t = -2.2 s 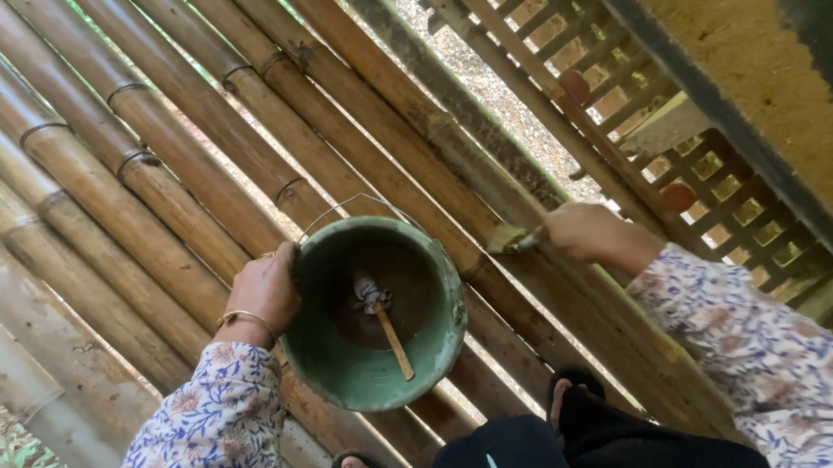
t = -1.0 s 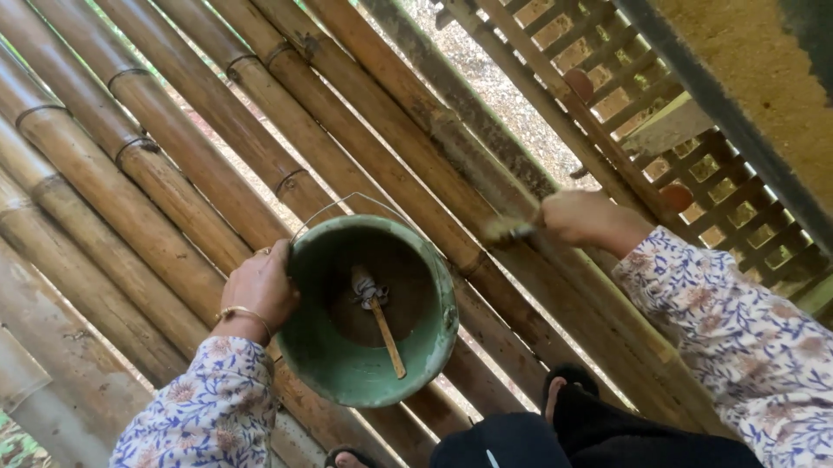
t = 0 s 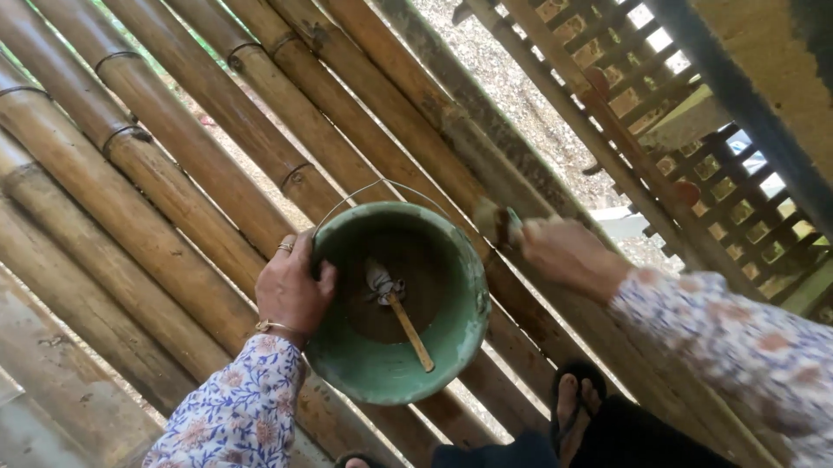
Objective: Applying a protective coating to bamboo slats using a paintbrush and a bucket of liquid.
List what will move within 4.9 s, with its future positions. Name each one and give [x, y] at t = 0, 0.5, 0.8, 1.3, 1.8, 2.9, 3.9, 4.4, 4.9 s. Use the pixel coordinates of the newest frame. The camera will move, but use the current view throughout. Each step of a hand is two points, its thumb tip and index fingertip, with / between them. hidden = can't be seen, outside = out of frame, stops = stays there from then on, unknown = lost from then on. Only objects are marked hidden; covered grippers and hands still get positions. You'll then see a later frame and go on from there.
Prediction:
paintbrush: [505, 226] [435, 276] [434, 278] [439, 158] [435, 151] [486, 209] [549, 269] [429, 272] [497, 275]
green bucket with wire handle: [396, 303] [400, 297] [401, 295] [340, 251] [347, 251] [345, 256] [401, 292] [425, 289] [437, 276]
left hand: [327, 267]/[319, 237] [334, 258]/[325, 231] [334, 252]/[329, 228] [257, 221]/[245, 189] [257, 229]/[252, 206] [266, 230]/[255, 206] [333, 258]/[323, 242] [352, 259]/[347, 243] [359, 246]/[359, 223]
right hand: [546, 252]/[546, 248] [464, 298]/[465, 287] [476, 297]/[458, 282] [508, 174]/[481, 166] [459, 153]/[469, 156] [515, 242]/[519, 241] [573, 288]/[579, 283] [449, 289]/[458, 298] [579, 303]/[548, 301]

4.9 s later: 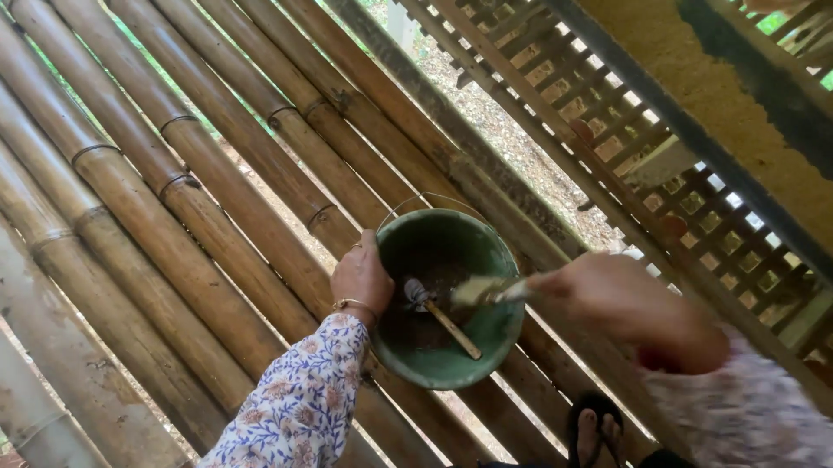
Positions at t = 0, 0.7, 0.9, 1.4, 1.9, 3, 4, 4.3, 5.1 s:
paintbrush: [497, 291] [502, 182] [473, 161] [479, 175] [477, 158] [473, 168] [516, 197] [494, 194] [488, 185]
right hand: [569, 312]/[544, 314] [531, 193]/[534, 210] [494, 178]/[498, 189] [499, 192]/[503, 203] [497, 175]/[505, 189] [489, 188]/[497, 198] [536, 202]/[542, 218] [514, 220]/[517, 229] [503, 205]/[507, 212]

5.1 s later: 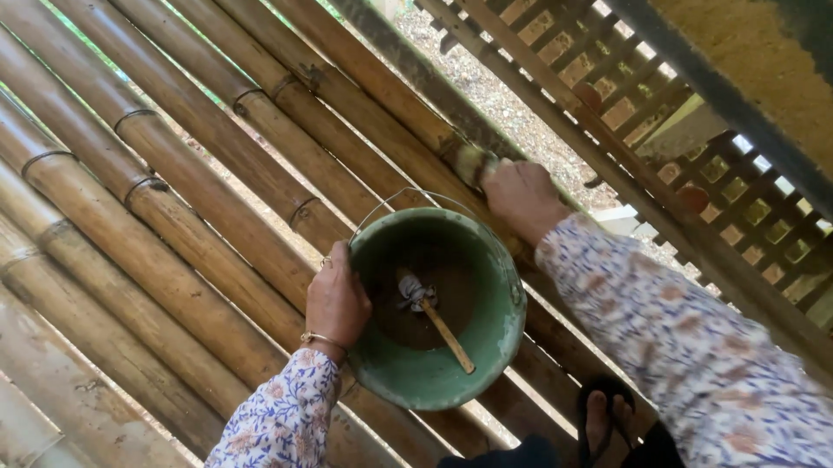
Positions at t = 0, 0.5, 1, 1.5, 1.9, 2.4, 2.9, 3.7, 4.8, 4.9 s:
paintbrush: [482, 168] [503, 170] [542, 210] [568, 231] [564, 215] [577, 223] [531, 170] [517, 167] [540, 195] [576, 232]
green bucket with wire handle: [433, 308] [434, 305] [431, 306] [438, 295] stops
left hand: [356, 280]/[352, 253] [357, 278]/[354, 251] [356, 277]/[352, 252] [366, 272]/[362, 244] [368, 265]/[364, 237] stops
right hand: [498, 190]/[504, 196] [525, 198]/[530, 201] [571, 218]/[584, 237] [593, 235]/[595, 244] [572, 221]/[575, 229] [599, 227]/[599, 238] [549, 189]/[549, 193] [543, 180]/[549, 183] [561, 204]/[563, 215] [601, 226]/[600, 246]

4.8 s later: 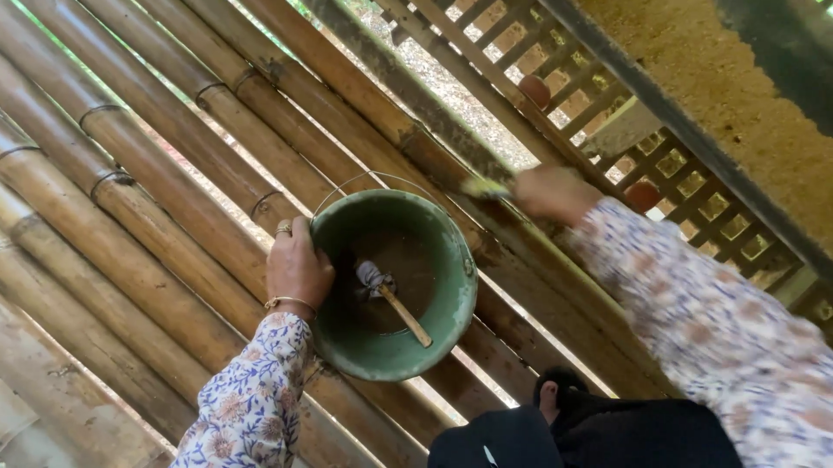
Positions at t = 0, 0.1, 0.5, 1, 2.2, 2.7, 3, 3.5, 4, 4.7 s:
paintbrush: [492, 190] [526, 227] [544, 249] [522, 231] [432, 158] [439, 174] [424, 144] [433, 164] [425, 143] [446, 188]
green bucket with wire handle: [392, 285] [391, 284] [389, 284] [390, 283] [369, 288] stops
left hand: [319, 255]/[310, 232] [319, 254]/[310, 232] [317, 252]/[311, 229] [320, 254]/[315, 232] [294, 259]/[291, 231] [293, 259]/[287, 231] [293, 260]/[288, 232] [295, 258]/[289, 228] [292, 262]/[283, 232] [291, 264]/[283, 232]
right hand: [511, 199]/[516, 209] [548, 222]/[550, 241] [530, 240]/[540, 247] [581, 265]/[577, 284] [444, 184]/[447, 185] [457, 195]/[463, 202] [431, 168]/[436, 175] [450, 186]/[457, 196] [439, 177]/[450, 184] [459, 205]/[469, 208]

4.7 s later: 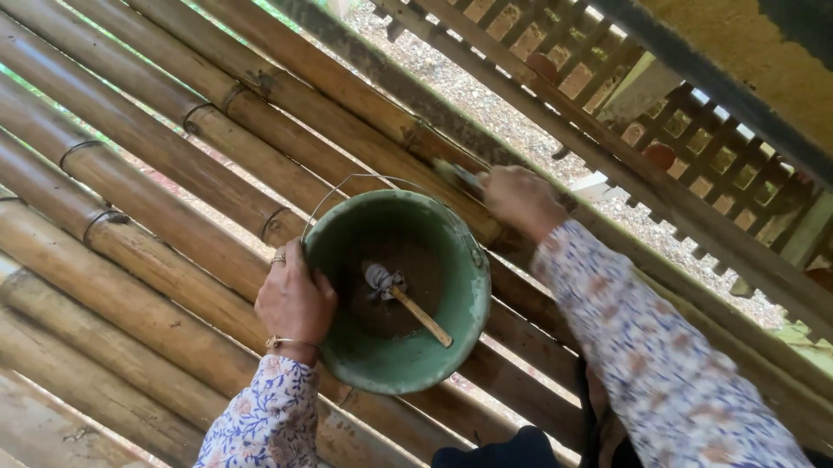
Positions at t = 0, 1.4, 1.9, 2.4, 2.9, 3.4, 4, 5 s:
paintbrush: [463, 178] [486, 176] [484, 167] [466, 154] [494, 228] [429, 266] [482, 160] [500, 172]
green bucket with wire handle: [396, 291] [399, 288] [397, 286] [398, 286] [397, 286] [398, 283] [412, 273] [409, 273]
left hand: [317, 277]/[304, 245] [319, 272]/[306, 247] [318, 271]/[305, 247] [319, 269]/[306, 244] [311, 268]/[307, 245] [323, 258]/[314, 234] [336, 255]/[327, 232] [335, 253]/[325, 233]
right hand: [481, 193]/[488, 196] [497, 208]/[505, 206] [505, 187]/[510, 191] [491, 174]/[494, 178] [575, 238]/[505, 227] [477, 291]/[483, 307] [508, 182]/[505, 179] [533, 198]/[531, 212]

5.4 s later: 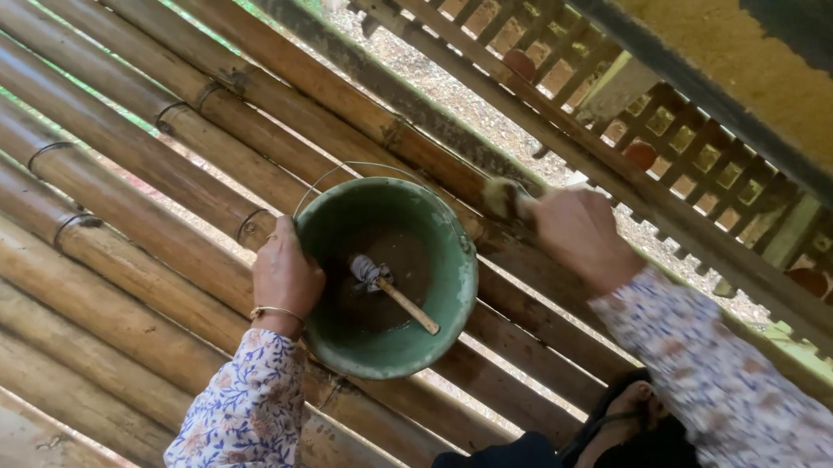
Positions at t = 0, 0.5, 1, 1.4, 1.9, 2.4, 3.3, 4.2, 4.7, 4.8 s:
paintbrush: [512, 200] [492, 186] [529, 230] [533, 233] [543, 239] [538, 227] [534, 224] [507, 196] [500, 209] [530, 230]
left hand: [306, 257]/[299, 238] [306, 256]/[297, 237] [305, 255]/[298, 237] [303, 255]/[295, 236] [307, 254]/[299, 233] [310, 256]/[301, 234] [326, 257]/[317, 234] [330, 255]/[322, 231] stops
right hand: [529, 218]/[536, 228] [518, 204]/[525, 212] [535, 228]/[547, 238] [564, 246]/[576, 258] [568, 252]/[579, 266] [572, 242]/[578, 252] [561, 245]/[567, 258] [531, 215]/[531, 228] [522, 239]/[534, 242] [554, 264]/[561, 269]

